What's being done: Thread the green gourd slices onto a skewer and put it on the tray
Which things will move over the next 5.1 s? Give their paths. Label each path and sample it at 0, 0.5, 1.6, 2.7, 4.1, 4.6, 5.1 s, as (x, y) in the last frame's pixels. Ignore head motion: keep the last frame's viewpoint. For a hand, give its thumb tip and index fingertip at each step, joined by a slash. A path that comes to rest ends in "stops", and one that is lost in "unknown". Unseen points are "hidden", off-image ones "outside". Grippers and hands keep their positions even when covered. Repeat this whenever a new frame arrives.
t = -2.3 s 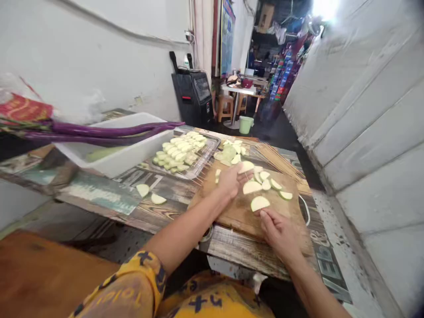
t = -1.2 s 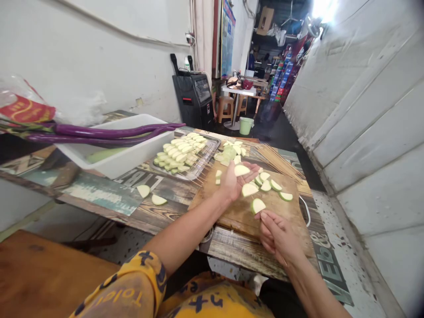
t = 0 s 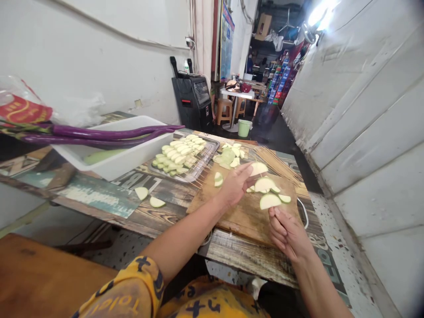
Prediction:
bamboo skewer with gourd slices: (267, 193) (262, 194) (261, 205) (261, 202) stops
half-moon green gourd slice: (258, 169) (253, 171) (243, 167) (248, 169) (249, 170) stops
left hand: (254, 168)/(260, 164) (251, 169)/(253, 169) (240, 165)/(244, 164) (243, 163)/(247, 165) (245, 165)/(247, 168) (245, 166)/(247, 168) (247, 165)/(250, 169)
right hand: (275, 208)/(271, 215) (270, 212)/(267, 218) (271, 221)/(268, 229) (271, 218)/(267, 225) (267, 218)/(264, 226) (266, 219)/(264, 224) (268, 219)/(267, 224)

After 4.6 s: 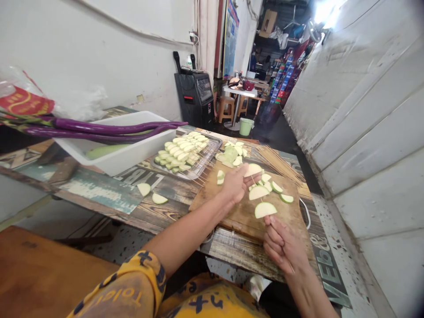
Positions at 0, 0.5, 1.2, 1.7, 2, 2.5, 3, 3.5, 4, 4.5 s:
bamboo skewer with gourd slices: (262, 201) (264, 199) (264, 195) (268, 190) (268, 191) (276, 188) stops
half-moon green gourd slice: (253, 170) (256, 170) (260, 174) (258, 172) (259, 174) (269, 171) (271, 172) stops
half-moon green gourd slice: hidden hidden hidden hidden hidden (239, 181) (239, 181) (239, 181) (239, 181) (251, 179)
left hand: (249, 165)/(251, 167) (251, 164)/(254, 168) (256, 168)/(264, 171) (247, 162)/(263, 166) (256, 169)/(264, 168) (246, 163)/(247, 158) (221, 172)/(224, 169) (239, 183)/(236, 180) (236, 184)/(233, 181) (248, 179)/(247, 177)

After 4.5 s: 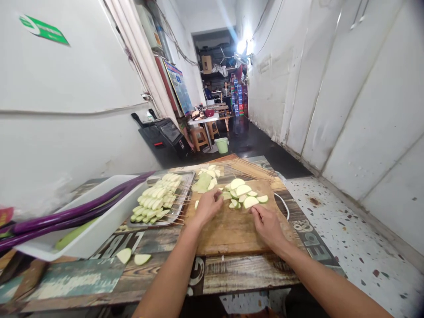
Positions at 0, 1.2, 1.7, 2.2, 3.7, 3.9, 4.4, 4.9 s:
bamboo skewer with gourd slices: (246, 195) (236, 204) (241, 196) (234, 200) (236, 202) (237, 200) (232, 205) (232, 205)
half-moon green gourd slice: (237, 184) (223, 193) (230, 184) (222, 188) (222, 190) (224, 187) (221, 193) (222, 195)
half-moon green gourd slice: (225, 195) (212, 184) (223, 203) stops
left hand: (223, 197)/(222, 195) (209, 185)/(208, 184) (217, 185)/(221, 182) (228, 189)/(231, 188) (232, 191)/(235, 193) (228, 189)/(236, 192) (217, 187)/(222, 186) (220, 188)/(224, 189)
right hand: (254, 209)/(251, 215) (248, 219)/(244, 221) (249, 213)/(245, 215) (245, 215)/(241, 216) (242, 215)/(240, 220) (244, 214)/(241, 219) (242, 218)/(240, 224) (241, 217)/(239, 222)

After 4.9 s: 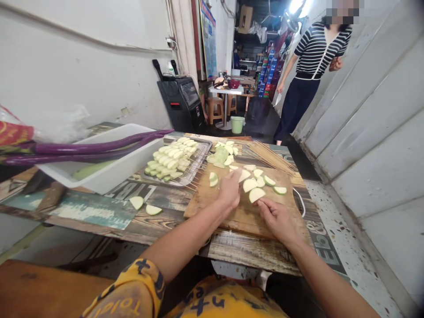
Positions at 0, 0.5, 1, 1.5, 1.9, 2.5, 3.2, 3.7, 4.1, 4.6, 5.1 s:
bamboo skewer with gourd slices: (252, 188) (268, 182) (269, 183) (264, 186) (252, 190) (249, 191) stops
half-moon green gourd slice: (244, 175) (261, 167) (260, 168) (255, 171) (241, 177) (238, 180) stops
half-moon green gourd slice: (236, 183) (236, 183) (236, 183) (232, 165) (228, 161) stops
left hand: (243, 168)/(247, 169) (237, 172)/(233, 170) (238, 184)/(237, 181) (235, 164)/(233, 160) (226, 159)/(223, 159) (223, 160)/(223, 160) (223, 158)/(223, 159) (223, 158)/(223, 159) (224, 158)/(223, 159) (228, 159)/(224, 161) (228, 159)/(228, 159)
right hand: (259, 203)/(254, 207) (271, 198)/(265, 199) (273, 198)/(264, 200) (272, 203)/(262, 206) (260, 206)/(254, 206) (258, 207)/(252, 208) stops

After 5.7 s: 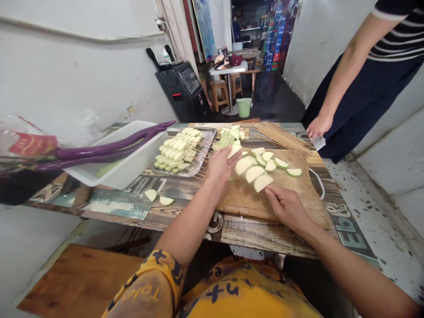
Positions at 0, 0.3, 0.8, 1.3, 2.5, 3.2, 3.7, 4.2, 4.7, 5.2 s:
bamboo skewer with gourd slices: (256, 176) (258, 174) (256, 175) (258, 174) (259, 171) (267, 168) (259, 171) (257, 177) stops
half-moon green gourd slice: (244, 165) (246, 164) (245, 163) (246, 162) (249, 159) (256, 155) (248, 160) (245, 167) stops
half-moon green gourd slice: (234, 151) (237, 151) (237, 151) (238, 150) (241, 149) (252, 142) (246, 147) (232, 146) (233, 144) (237, 144)
left hand: (232, 146)/(230, 146) (235, 148)/(234, 147) (235, 146)/(235, 146) (237, 146)/(238, 145) (235, 141)/(246, 144) (246, 146)/(250, 138) (245, 147)/(247, 146) (229, 145)/(234, 143) (231, 144)/(234, 143) (234, 143)/(236, 142)
right hand: (267, 192)/(263, 196) (267, 190)/(262, 197) (268, 195)/(264, 198) (268, 190)/(263, 196) (270, 191)/(266, 192) (275, 190)/(270, 190) (271, 193)/(266, 193) (270, 197)/(265, 196) stops

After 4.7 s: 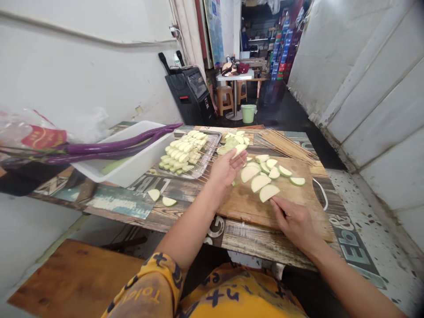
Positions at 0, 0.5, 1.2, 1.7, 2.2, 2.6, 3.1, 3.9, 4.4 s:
bamboo skewer with gourd slices: (262, 184) (263, 184) (261, 184) (262, 183) (261, 183) (262, 182) (262, 182) (262, 181) (282, 174)
half-moon green gourd slice: (250, 173) (251, 173) (250, 172) (251, 171) (252, 171) (251, 171) (251, 171) (252, 170) (273, 159)
half-moon green gourd slice: (239, 150) (243, 150) (244, 153) (245, 155) (246, 156) (246, 156) (248, 157) (251, 158) (262, 151)
left hand: (237, 150)/(240, 149) (241, 149)/(242, 148) (239, 149)/(243, 150) (242, 150)/(244, 152) (243, 152)/(245, 152) (243, 153)/(246, 152) (245, 152)/(247, 153) (247, 152)/(250, 156) (235, 149)/(247, 154)
right hand: (273, 205)/(268, 204) (274, 204)/(268, 204) (273, 204)/(267, 206) (272, 202)/(267, 205) (272, 203)/(267, 203) (273, 199)/(268, 206) (273, 203)/(267, 203) (273, 200)/(267, 200) (295, 194)/(294, 202)

